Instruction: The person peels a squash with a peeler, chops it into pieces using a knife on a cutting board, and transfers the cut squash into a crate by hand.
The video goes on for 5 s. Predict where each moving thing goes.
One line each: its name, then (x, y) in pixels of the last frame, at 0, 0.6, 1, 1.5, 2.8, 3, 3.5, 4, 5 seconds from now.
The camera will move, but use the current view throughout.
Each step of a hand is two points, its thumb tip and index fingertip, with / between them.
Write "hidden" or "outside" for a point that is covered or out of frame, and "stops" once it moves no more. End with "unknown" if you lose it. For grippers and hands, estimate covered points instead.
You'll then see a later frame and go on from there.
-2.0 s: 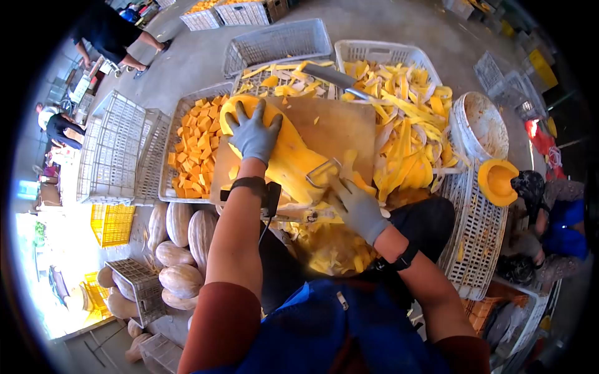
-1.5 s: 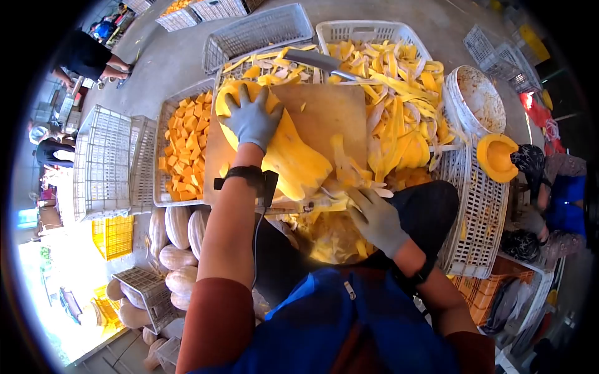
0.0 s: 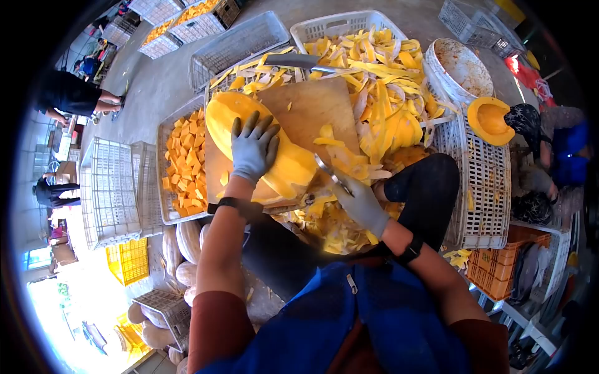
large peeled orange squash: (262, 148) (269, 135) (268, 134) (266, 131) (252, 152) (249, 164) (255, 160) (254, 162) (243, 175)
metal Y-shaped peeler: (330, 172) (322, 149) (316, 161) (319, 152) (341, 151) (299, 140) (357, 197) (316, 192) (274, 173)
left hand: (275, 138)/(276, 127) (277, 117)/(274, 109) (277, 117)/(273, 110) (279, 110)/(275, 106) (263, 159)/(259, 144) (228, 140)/(213, 131) (238, 131)/(226, 120) (242, 125)/(231, 118) (229, 146)/(220, 139)
right hand: (336, 188)/(334, 172) (326, 186)/(329, 165) (320, 190)/(319, 169) (323, 189)/(325, 166) (340, 168)/(343, 147) (313, 157)/(310, 141) (366, 200)/(358, 188) (334, 196)/(327, 189) (291, 187)/(281, 174)

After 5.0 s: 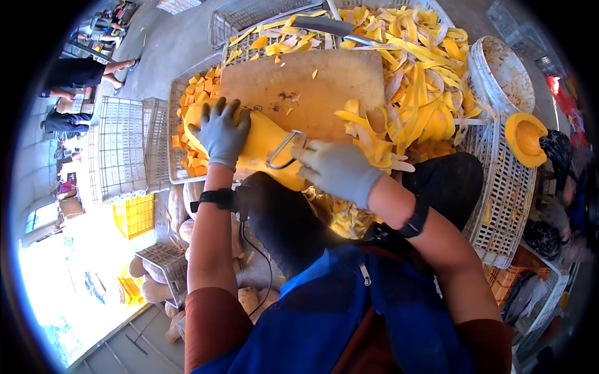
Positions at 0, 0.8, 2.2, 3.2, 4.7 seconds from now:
large peeled orange squash: (255, 145) (255, 142) (258, 133) (262, 131) (258, 143)
metal Y-shaped peeler: (287, 151) (356, 159) (306, 136) (359, 134) (337, 155)
left hand: (241, 113)/(233, 104) (241, 111)/(235, 102) (238, 112)/(235, 97) (247, 112)/(248, 100) (242, 136)/(238, 116)
right hand: (304, 171)/(295, 154) (368, 165)/(362, 148) (320, 141)/(313, 139) (371, 142)/(362, 138) (354, 178)/(347, 158)

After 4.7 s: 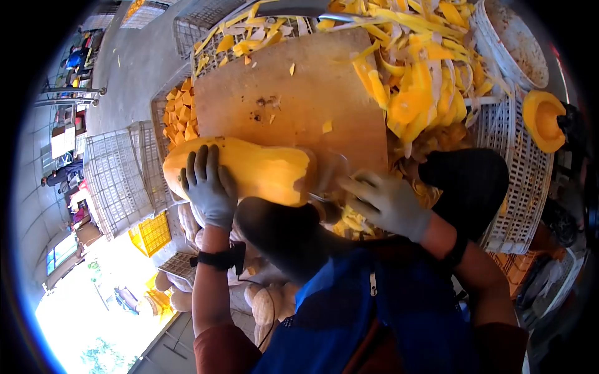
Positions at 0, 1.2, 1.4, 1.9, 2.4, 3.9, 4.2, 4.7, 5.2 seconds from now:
large peeled orange squash: (241, 172) (243, 165) (240, 164) (234, 164) (234, 137) (243, 160) (240, 162) (246, 157) (250, 154)
metal Y-shaped peeler: (329, 180) (348, 197) (338, 130) (251, 131) (259, 118) (358, 200) (262, 149) (284, 128) (339, 142)
left hand: (223, 168)/(213, 147) (230, 161)/(227, 136) (229, 152)/(224, 134) (171, 174)/(185, 155) (170, 119)/(165, 111) (219, 139)/(215, 122) (218, 139)/(215, 121) (227, 146)/(226, 124) (227, 145)/(226, 123)
right hand: (352, 202)/(341, 183) (366, 200)/(352, 187) (344, 145)/(334, 134) (259, 143)/(253, 136) (267, 138)/(265, 115) (367, 206)/(358, 190) (288, 162)/(275, 146) (305, 144)/(297, 129) (351, 156)/(341, 142)

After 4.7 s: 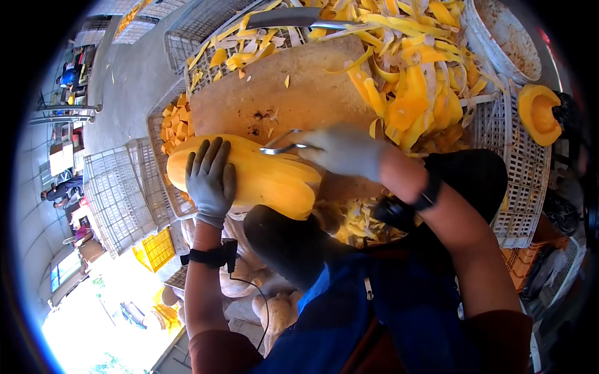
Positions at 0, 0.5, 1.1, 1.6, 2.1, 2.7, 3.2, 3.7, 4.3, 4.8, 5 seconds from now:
large peeled orange squash: (247, 174) (252, 171) (253, 173) (247, 179) (245, 181) (248, 179) (246, 178) (251, 197) (254, 198) (256, 189) (255, 189)
metal Y-shaped peeler: (284, 144) (338, 154) (339, 158) (333, 201) (328, 199) (322, 230) (312, 198) (370, 180) (308, 153) (299, 183) (354, 217)
left hand: (227, 164)/(225, 142) (228, 163)/(225, 141) (228, 159)/(225, 139) (228, 157)/(222, 140) (228, 157)/(222, 142) (229, 156)/(222, 142) (229, 154)/(222, 141) (236, 198)/(212, 179) (281, 227)/(277, 182) (232, 179)/(227, 163) (236, 189)/(230, 167)
right hand: (306, 159)/(297, 144) (352, 168)/(341, 154) (351, 176)/(345, 162) (345, 221)/(344, 198) (345, 228)/(335, 207) (332, 240)/(330, 214) (328, 222)/(316, 208) (369, 210)/(373, 187) (331, 160)/(320, 154) (319, 193)/(313, 191) (370, 221)/(354, 210)

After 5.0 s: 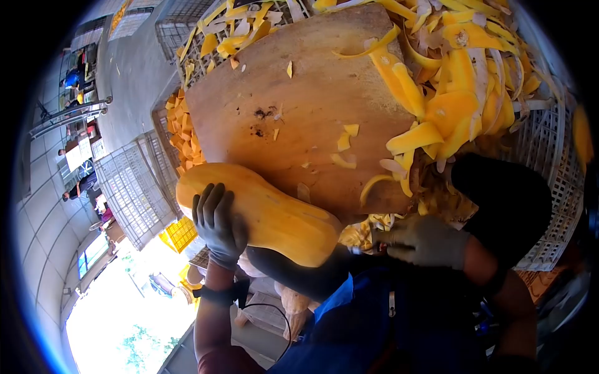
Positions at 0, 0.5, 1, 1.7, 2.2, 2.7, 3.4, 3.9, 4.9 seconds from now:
large peeled orange squash: (258, 212) (252, 217) (241, 212) (240, 155) (241, 166) (247, 198) (246, 205) (252, 218) (244, 219)
metal Y-shaped peeler: (373, 245) (334, 227) (243, 163) (289, 176) (325, 194) (324, 231) (347, 244) (336, 189) (325, 229)
left hand: (237, 213)/(227, 190) (235, 215)/(225, 190) (189, 235)/(200, 201) (179, 133)/(169, 119) (237, 137)/(222, 115) (235, 176)/(220, 150) (248, 181)/(249, 168) (262, 205)/(258, 187) (257, 201)/(253, 186)
right hand: (390, 252)/(374, 236) (350, 232)/(333, 209) (247, 184)/(242, 163) (320, 198)/(304, 168) (349, 212)/(333, 178) (358, 247)/(342, 229) (362, 261)/(354, 242) (357, 211)/(346, 201) (346, 256)/(345, 231)

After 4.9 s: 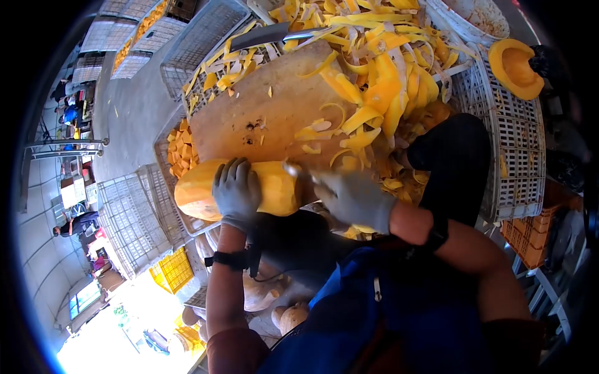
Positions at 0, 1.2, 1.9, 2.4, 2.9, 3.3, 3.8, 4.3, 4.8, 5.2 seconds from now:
large peeled orange squash: (239, 188) (249, 182) (248, 186) (238, 189) (230, 190) (231, 180) (234, 188) (222, 189) (214, 183) (219, 182)
metal Y-shaped peeler: (299, 172) (272, 100) (261, 174) (296, 153) (230, 157) (223, 134) (360, 195) (343, 51) hidden hidden
left hand: (249, 170)/(247, 162) (267, 203)/(263, 185) (245, 186)/(240, 171) (232, 191)/(221, 174) (215, 214)/(225, 192) (206, 163)/(196, 155) (205, 176)/(194, 168) (205, 185)/(191, 175) (206, 182)/(190, 171) (201, 185)/(189, 173)
right hand: (318, 189)/(315, 177) (285, 115)/(283, 101) (275, 177)/(274, 178) (305, 168)/(300, 162) (234, 170)/(228, 158) (239, 148)/(229, 135) (371, 212)/(359, 198) (360, 72)/(352, 60) (230, 91)/(222, 91) (345, 137)/(344, 101)

